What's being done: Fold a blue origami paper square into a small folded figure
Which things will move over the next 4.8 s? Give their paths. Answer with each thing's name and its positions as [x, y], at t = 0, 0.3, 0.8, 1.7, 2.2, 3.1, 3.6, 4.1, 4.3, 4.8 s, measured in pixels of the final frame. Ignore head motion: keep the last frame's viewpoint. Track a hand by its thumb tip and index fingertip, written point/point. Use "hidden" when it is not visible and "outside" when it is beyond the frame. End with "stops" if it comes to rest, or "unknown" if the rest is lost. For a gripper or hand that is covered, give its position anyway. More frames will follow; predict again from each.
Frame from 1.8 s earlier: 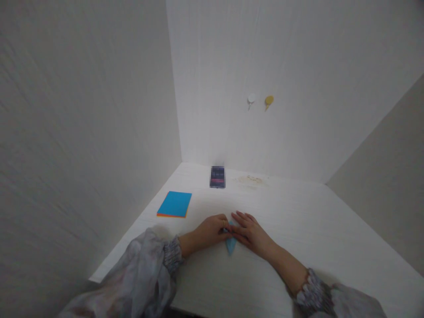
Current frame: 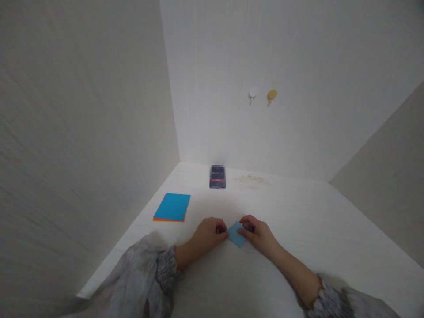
left hand: [227, 235]/[226, 234] [230, 240]/[228, 231] [231, 241]/[233, 229] [230, 242]/[229, 230] [225, 240]/[230, 227] [229, 242]/[231, 239] [227, 239]/[230, 240] [227, 237]/[230, 233] stops
right hand: [240, 230]/[240, 225] [239, 228]/[235, 228] [237, 238]/[238, 224] [239, 240]/[236, 221] [238, 240]/[234, 241] [234, 241]/[231, 243] [238, 238]/[235, 240] [236, 236]/[236, 239] stops

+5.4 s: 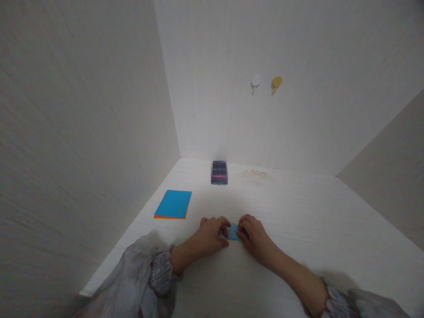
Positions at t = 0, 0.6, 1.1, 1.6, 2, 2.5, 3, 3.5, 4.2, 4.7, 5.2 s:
left hand: [227, 243]/[231, 228] [228, 239]/[233, 230] [228, 235]/[234, 229] [227, 234]/[233, 229] [228, 235]/[231, 231] [228, 237]/[231, 233] [234, 237]/[232, 231] stops
right hand: [240, 232]/[240, 233] [240, 232]/[239, 234] [240, 231]/[239, 232] [241, 230]/[239, 231] [240, 231]/[239, 232] [240, 231]/[239, 232] [240, 231]/[237, 232] [244, 232]/[241, 233] [242, 239]/[238, 232] [236, 239]/[237, 231] [242, 241]/[239, 230]

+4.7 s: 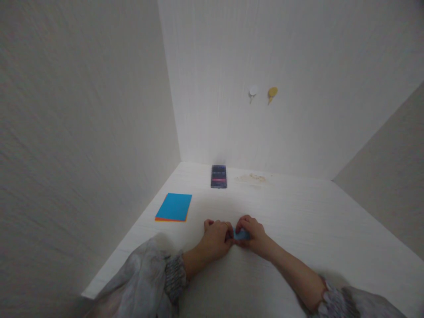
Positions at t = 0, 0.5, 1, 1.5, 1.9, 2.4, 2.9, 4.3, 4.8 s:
left hand: [234, 241]/[233, 238] [234, 242]/[234, 238] [233, 243]/[230, 238] [232, 243]/[229, 238] [230, 243]/[227, 239] [230, 242]/[232, 232] [231, 241]/[236, 227] [235, 239]/[239, 234] [234, 240]/[238, 233]
right hand: [236, 242]/[237, 234] [242, 244]/[238, 233] [248, 245]/[242, 234] [245, 239]/[242, 232] [247, 237]/[243, 232] [250, 241]/[234, 226] [244, 241]/[240, 232] [244, 229]/[239, 228] [243, 228]/[239, 223]

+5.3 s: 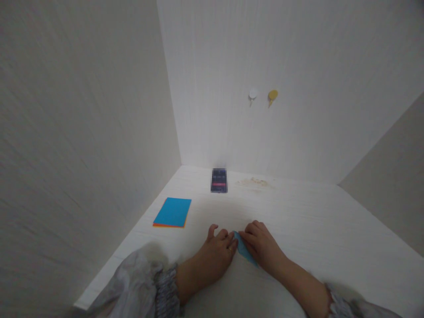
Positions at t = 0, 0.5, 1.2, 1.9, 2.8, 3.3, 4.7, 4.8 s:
right hand: [242, 238]/[239, 240] [246, 245]/[238, 241] [248, 248]/[239, 245] [246, 248]/[237, 246] [247, 251]/[235, 243] [249, 253]/[235, 244] [261, 261]/[245, 249] [262, 261]/[246, 249]

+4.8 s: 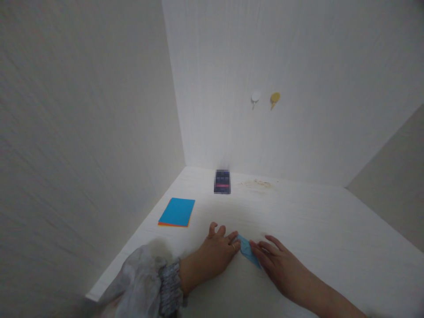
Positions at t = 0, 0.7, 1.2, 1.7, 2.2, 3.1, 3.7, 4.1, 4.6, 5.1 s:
left hand: [236, 250]/[241, 243] [241, 252]/[244, 239] [240, 251]/[241, 237] [239, 253]/[240, 235] [229, 236]/[234, 225] [239, 254]/[242, 248] stops
right hand: [264, 261]/[248, 249] [256, 258]/[242, 249] [252, 257]/[243, 252] [252, 259]/[242, 252] [255, 261]/[242, 251] [245, 236]/[242, 237] [241, 232]/[240, 234] stops

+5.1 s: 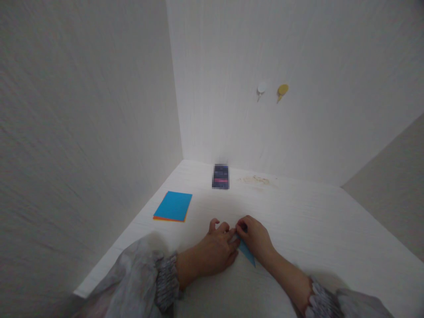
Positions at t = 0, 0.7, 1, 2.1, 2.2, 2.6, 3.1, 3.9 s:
left hand: [239, 252]/[242, 242] [239, 253]/[242, 242] [238, 256]/[240, 244] [239, 264]/[236, 247] [239, 266]/[237, 246] [238, 268]/[238, 247] [236, 266]/[238, 246] [235, 265]/[238, 248]
right hand: [240, 225]/[239, 227] [244, 237]/[239, 237] [244, 237]/[238, 235] [244, 245]/[238, 239] [245, 246]/[239, 242] [244, 246]/[239, 243] [246, 249]/[238, 243] [255, 263]/[241, 251]

